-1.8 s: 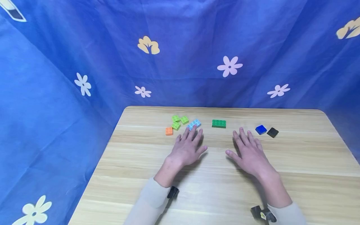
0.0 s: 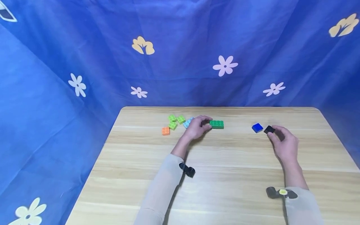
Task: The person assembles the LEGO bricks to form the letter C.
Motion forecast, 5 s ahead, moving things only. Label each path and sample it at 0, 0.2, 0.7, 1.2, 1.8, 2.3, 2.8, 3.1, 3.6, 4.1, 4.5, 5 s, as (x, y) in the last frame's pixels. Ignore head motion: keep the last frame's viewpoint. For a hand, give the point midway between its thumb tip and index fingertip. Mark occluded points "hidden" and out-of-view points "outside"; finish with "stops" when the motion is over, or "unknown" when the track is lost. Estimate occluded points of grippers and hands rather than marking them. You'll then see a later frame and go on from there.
dark green long brick: (217, 124) (218, 126) (216, 133) (216, 139) stops
black square brick: (269, 130) (270, 129) (250, 129) (228, 138) (224, 138) stops
orange square brick: (166, 131) (166, 131) (166, 131) (166, 131) (166, 131) (166, 131) (166, 131) (166, 131) (166, 131) (167, 130) (183, 131) (205, 137)
left hand: (202, 123) (203, 125) (201, 133) (202, 139) (202, 141) (202, 141) (202, 141) (196, 138) (157, 131) (155, 133) (172, 134) (196, 139)
right hand: (262, 129) (263, 129) (244, 131) (222, 139) (215, 140) stops

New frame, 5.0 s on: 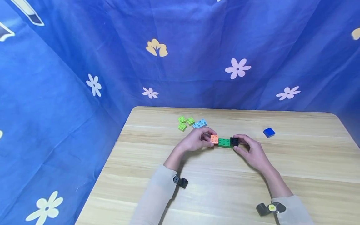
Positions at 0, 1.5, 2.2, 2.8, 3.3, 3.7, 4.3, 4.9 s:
lime green square brick: (182, 127) (182, 127) (183, 126) (183, 125) (200, 125) (216, 136) (218, 137) (218, 139)
left hand: (205, 141) (195, 132) (173, 126) (174, 126) (191, 126) (208, 136) (211, 137) (212, 138)

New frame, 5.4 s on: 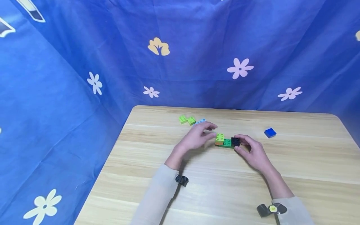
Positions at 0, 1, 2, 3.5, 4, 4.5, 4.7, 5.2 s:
lime green square brick: (183, 119) (183, 121) (201, 122) (221, 136) stops
left hand: (206, 131) (174, 122) (192, 123) (213, 137) (211, 135) (184, 118) (183, 119) (182, 124)

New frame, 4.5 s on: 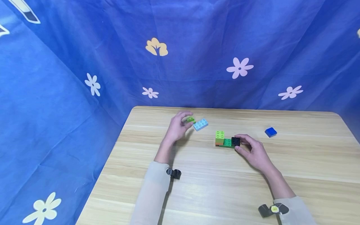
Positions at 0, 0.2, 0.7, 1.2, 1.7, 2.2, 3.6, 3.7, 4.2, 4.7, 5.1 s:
lime green square brick: (191, 120) (191, 120) (190, 123) (193, 121) (213, 127) (220, 133) stops
left hand: (184, 119) (182, 120) (182, 125) (184, 122) (204, 128) (212, 134) (201, 125) (196, 123) (189, 125) (188, 126) (190, 123)

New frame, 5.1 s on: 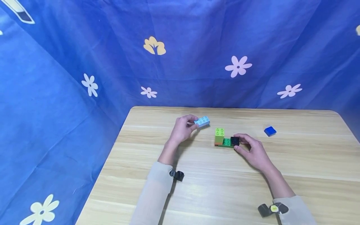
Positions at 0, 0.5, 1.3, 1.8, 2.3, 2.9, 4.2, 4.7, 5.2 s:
light blue long brick: (202, 122) (219, 122) (229, 130) stops
left hand: (189, 123) (204, 123) (215, 130) (215, 131) (215, 131) (215, 132) (215, 134) stops
right hand: (225, 142) (225, 142) (226, 142) (225, 142) (225, 142) (225, 142) (234, 136) (263, 131) (261, 132)

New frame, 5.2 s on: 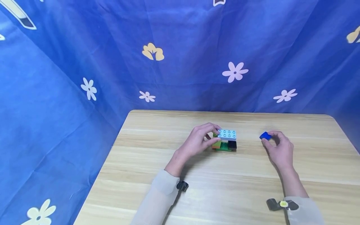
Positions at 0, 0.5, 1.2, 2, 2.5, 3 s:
dark green long brick: (224, 148) (224, 148) (224, 148) (224, 147) (224, 147) (224, 159)
black square brick: (232, 145) (232, 145) (232, 145) (232, 148) (232, 147) (232, 155)
orange square brick: (216, 148) (216, 148) (216, 148) (216, 148) (216, 148) (215, 155)
dark blue square brick: (265, 136) (251, 136) (236, 139) (236, 137) (237, 137) (235, 143)
right hand: (258, 136) (242, 137) (226, 138) stops

